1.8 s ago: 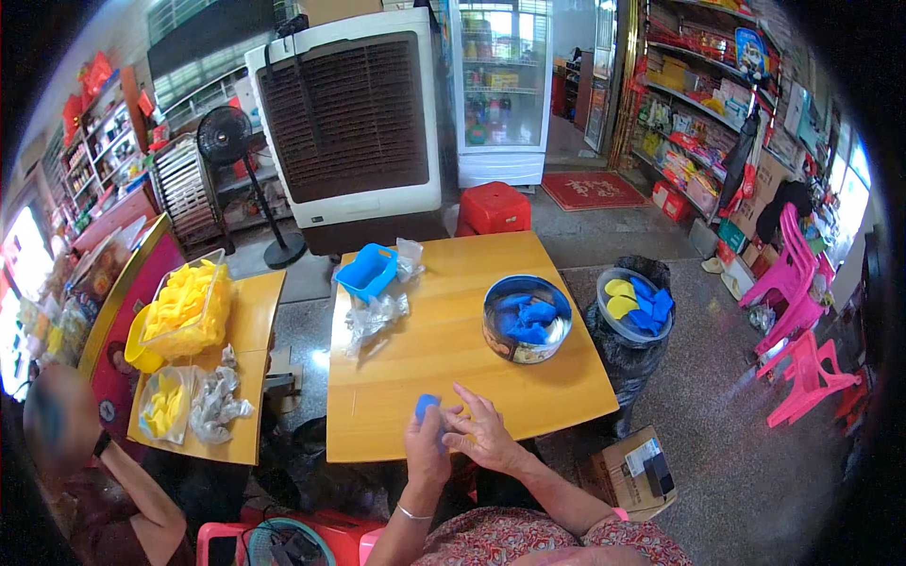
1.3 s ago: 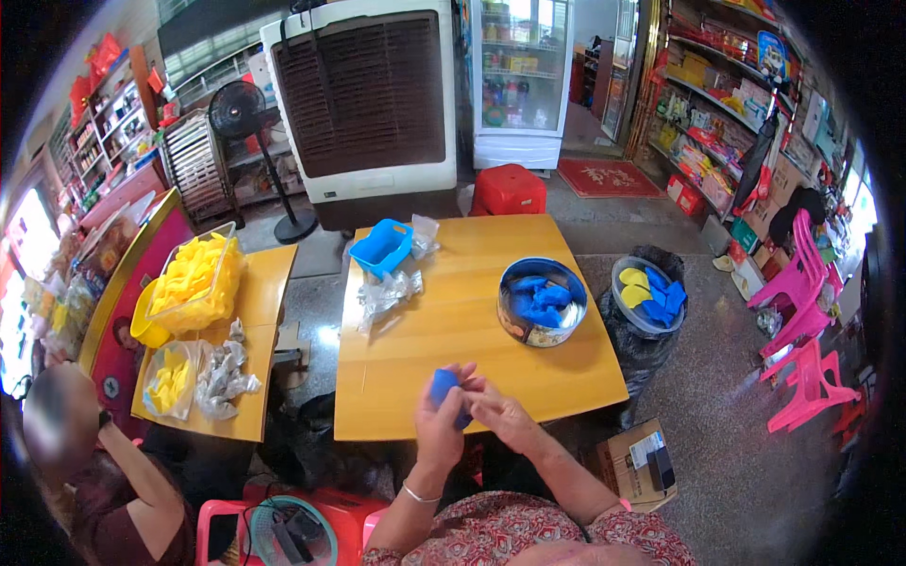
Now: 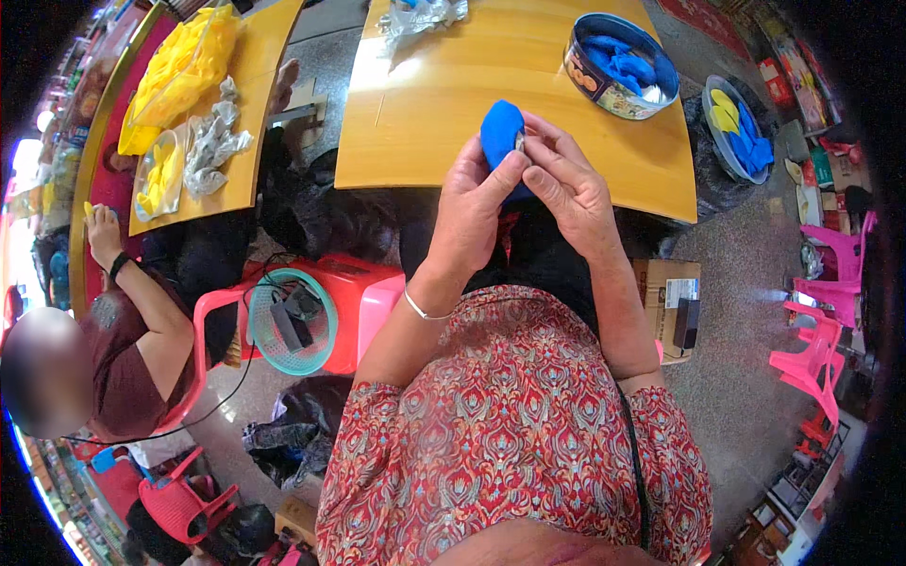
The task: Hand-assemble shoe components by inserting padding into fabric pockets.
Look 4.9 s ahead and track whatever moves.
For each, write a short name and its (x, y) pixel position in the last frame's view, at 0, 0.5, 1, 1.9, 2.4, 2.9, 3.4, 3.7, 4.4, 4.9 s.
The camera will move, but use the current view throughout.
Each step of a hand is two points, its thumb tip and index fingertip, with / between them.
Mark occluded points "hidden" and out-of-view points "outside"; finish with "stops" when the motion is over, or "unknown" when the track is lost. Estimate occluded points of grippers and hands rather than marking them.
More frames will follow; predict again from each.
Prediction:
blue fabric pocket: (503, 136) (500, 148) (511, 154) (531, 156) (533, 162) (536, 168) (518, 179) (506, 194) (507, 220) (527, 184)
grey plastic-wrapped padding: (520, 143) (507, 160) (523, 168) (537, 169) (533, 173) (529, 177) (524, 182) (517, 191) (517, 216) (522, 185)
left hand: (511, 152)/(516, 130) (498, 167)/(474, 153) (509, 169)/(501, 169) (536, 178)/(525, 177) (523, 171)/(514, 168) (533, 190)/(524, 188) (506, 162)/(517, 160) (501, 160)/(512, 160) (495, 171)/(539, 182) (513, 202)/(511, 182)
right hand: (528, 174)/(518, 139) (522, 176)/(515, 149) (520, 173)/(523, 140) (535, 175)/(536, 151) (534, 177)/(536, 154) (542, 178)/(544, 162) (525, 180)/(536, 164) (526, 204)/(526, 191) (525, 219)/(515, 181) (529, 189)/(532, 166)

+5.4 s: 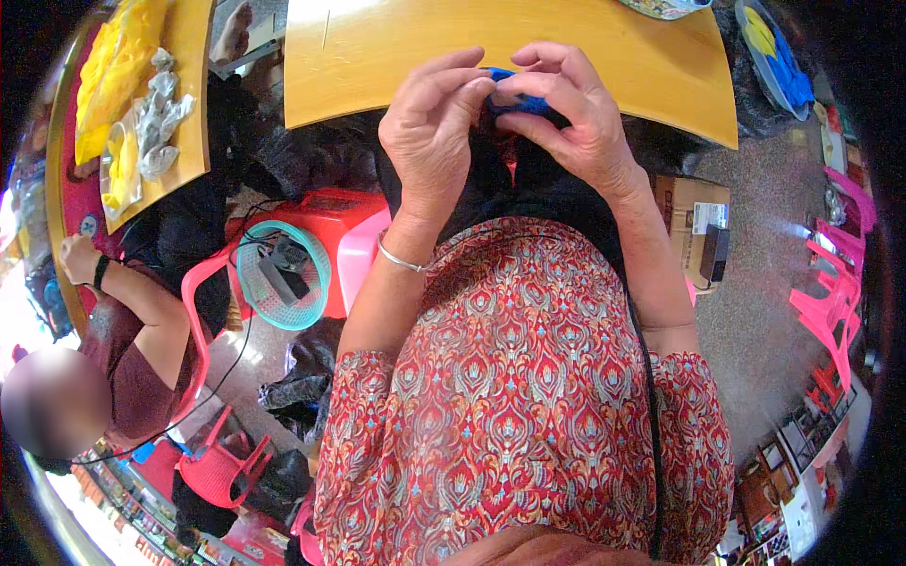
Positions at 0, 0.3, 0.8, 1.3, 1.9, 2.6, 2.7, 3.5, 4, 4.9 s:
blue fabric pocket: (515, 93) (511, 96) (476, 82) (475, 72) (496, 94) (498, 70) (496, 72) (511, 92) (502, 96) (502, 93)
grey plastic-wrapped padding: (504, 98) (498, 99) (493, 90) (480, 85) hidden hidden hidden (509, 83) hidden hidden
left hand: (483, 83)/(483, 75) (460, 84)/(460, 77) (453, 75)/(476, 56) (462, 69)/(472, 47) (489, 90)/(494, 64) (495, 79)/(477, 64) (493, 80)/(471, 65) (506, 109)/(481, 71) (455, 78)/(451, 71) (481, 77)/(480, 72)
right hand: (508, 119)/(509, 82) (506, 116)/(501, 87) (515, 114)/(506, 93) (499, 125)/(491, 75) (520, 99)/(523, 90) (522, 99)/(531, 101) (522, 99)/(531, 101) (535, 75)/(538, 69) (527, 91)/(528, 76) (506, 118)/(511, 87)

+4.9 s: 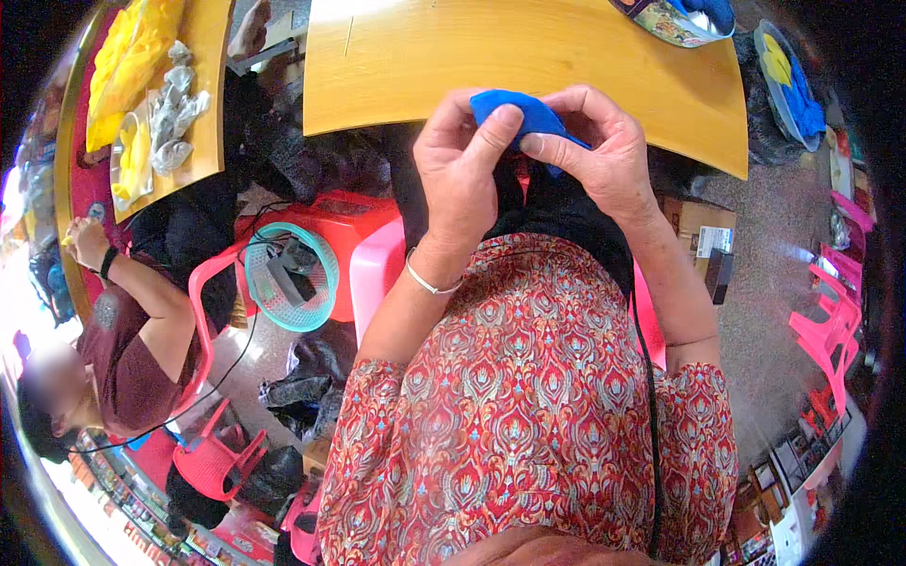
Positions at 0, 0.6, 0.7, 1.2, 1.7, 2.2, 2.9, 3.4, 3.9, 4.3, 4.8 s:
blue fabric pocket: (525, 122) (511, 111) (506, 105) (499, 107) (518, 107) (552, 117) (540, 128) (542, 124) (542, 119) (571, 114) (590, 129)
left hand: (507, 105)/(505, 99) (489, 93)/(484, 77) (500, 92)/(501, 77) (459, 74)/(527, 65) (516, 88)/(535, 70) (540, 85)/(562, 70) (538, 103)/(538, 95) (534, 114)/(539, 103) (572, 134)/(547, 99) (581, 144)/(563, 122) (583, 147)/(584, 144)
right hand: (526, 146)/(533, 114) (528, 130)/(527, 98) (529, 120)/(528, 90) (521, 145)/(524, 109) (544, 144)/(540, 121) (555, 149)/(561, 134) (559, 150)/(565, 134) (563, 153)/(560, 133) (612, 114)/(594, 102) (577, 90)/(566, 79) (579, 84)/(570, 90)

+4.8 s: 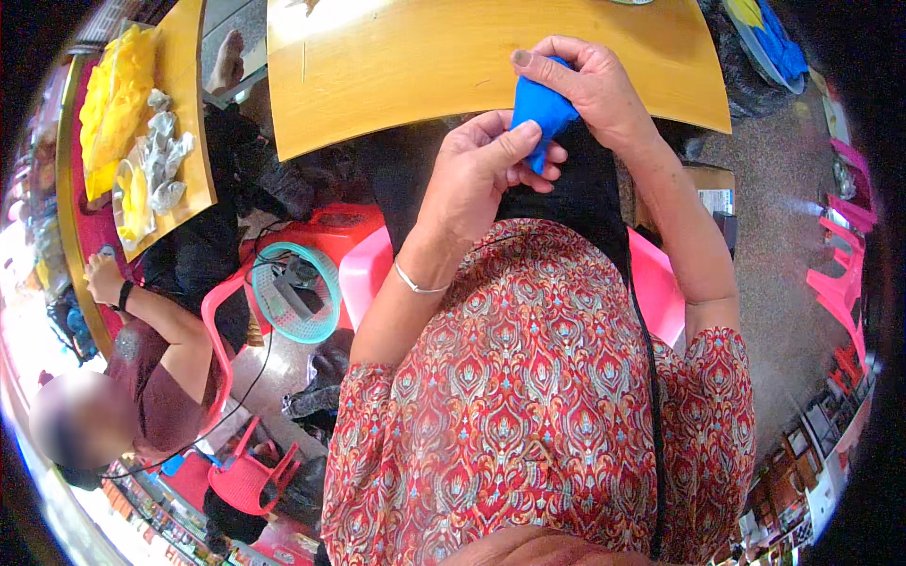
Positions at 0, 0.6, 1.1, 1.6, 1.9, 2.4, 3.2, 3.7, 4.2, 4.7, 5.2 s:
blue fabric pocket: (542, 108) (511, 104) (517, 101) (509, 109) (518, 105) (523, 83) (526, 78) outside outside stops
blue fabric pocket: hidden hidden hidden hidden hidden hidden hidden hidden hidden (749, 51) (714, 32)
left hand: (534, 127)/(540, 124) (469, 97)/(529, 133) (504, 114)/(489, 87) (493, 105)/(488, 91) (500, 99)/(494, 92) (513, 79)/(508, 71) (476, 45)/(504, 57) (475, 74)/(485, 66) (523, 130)/(536, 101) (527, 128)/(536, 114) (525, 95)/(524, 68)
right hand: (520, 64)/(518, 72) (550, 117)/(523, 73) (531, 118)/(520, 80) (521, 120)/(518, 91) (517, 124)/(525, 92) (547, 96)/(537, 74) (548, 87)/(542, 68) outside (756, 25)/(760, 21) (754, 60)/(761, 55) (747, 34)/(723, 11)

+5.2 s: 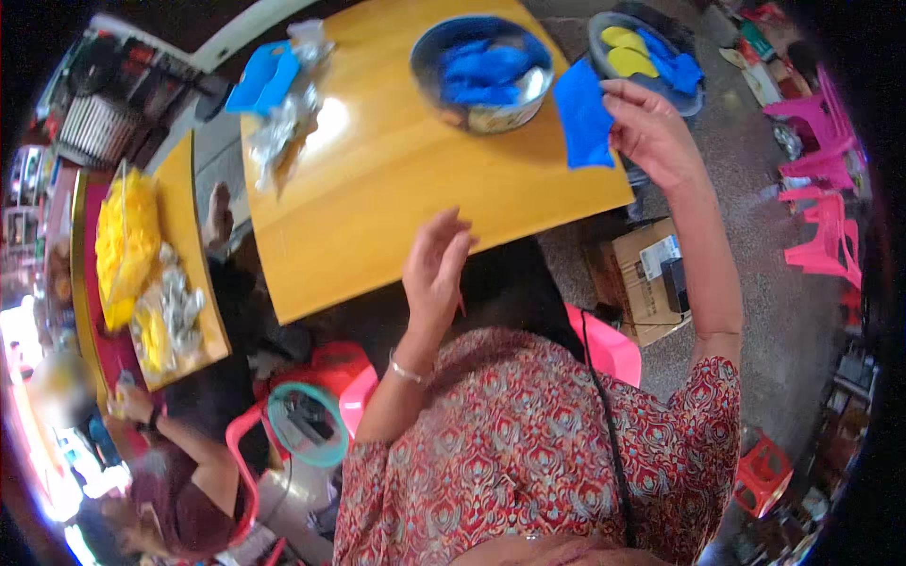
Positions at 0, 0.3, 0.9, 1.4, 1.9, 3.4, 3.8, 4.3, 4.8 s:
blue fabric pocket: (585, 115) (437, 236) (404, 248) (374, 268) (369, 269) (442, 255) (424, 268) (435, 261) (403, 249)
grey plastic-wrapped padding: hidden hidden hidden hidden hidden (424, 208) (403, 211) (450, 203) (457, 215)
left hand: (459, 237)/(455, 214) (407, 234)/(420, 217) (378, 244)/(385, 234) (354, 259)/(361, 252) (351, 260)/(357, 254) (425, 239)/(422, 218) (413, 242)/(421, 234) (411, 234)/(421, 228) (374, 236)/(379, 228)
right hand: (608, 99)/(589, 87) (451, 207)/(435, 201) (413, 234)/(406, 224) (304, 174)/(295, 169) (294, 160)/(296, 158) (416, 186)/(408, 176) (427, 189)/(408, 164) (448, 222)/(436, 198) (454, 217)/(441, 199)

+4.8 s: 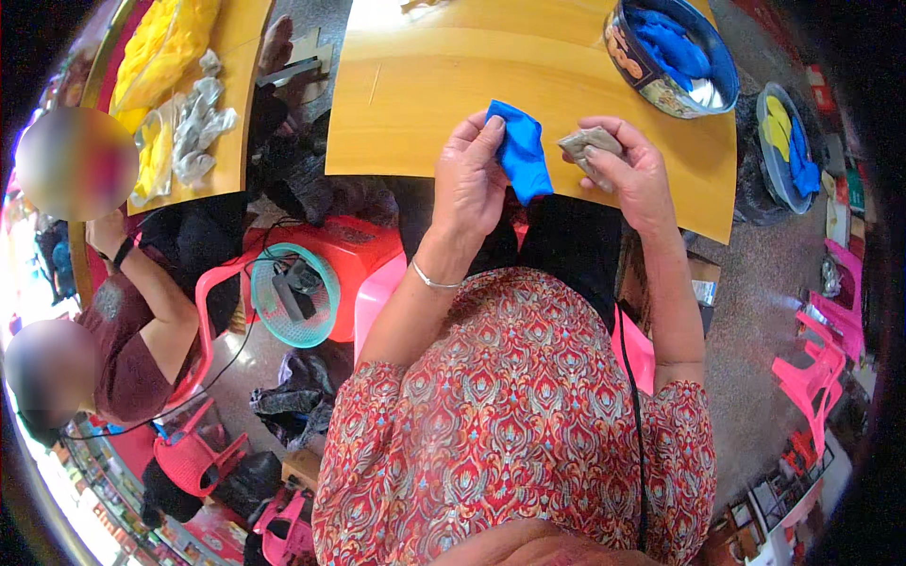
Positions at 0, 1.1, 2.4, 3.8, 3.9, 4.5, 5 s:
blue fabric pocket: (521, 150) (552, 148) (556, 141) (557, 131) (557, 130) (562, 132) (574, 135)
grey plastic-wrapped padding: (592, 149) (593, 155) (579, 167) (589, 166) (594, 165) (597, 163) (603, 163)
left hand: (496, 119)/(504, 114) (545, 145)/(539, 145) (551, 150)/(550, 145) (557, 145)/(557, 143) (562, 149)/(560, 146) (562, 156)/(557, 153) (573, 161)/(566, 158)
right hand: (591, 150)/(580, 124) (565, 155)/(567, 147) (581, 182)/(577, 151) (590, 176)/(587, 152) (593, 177)/(587, 152) (586, 172)/(584, 149) (588, 163)/(598, 138)

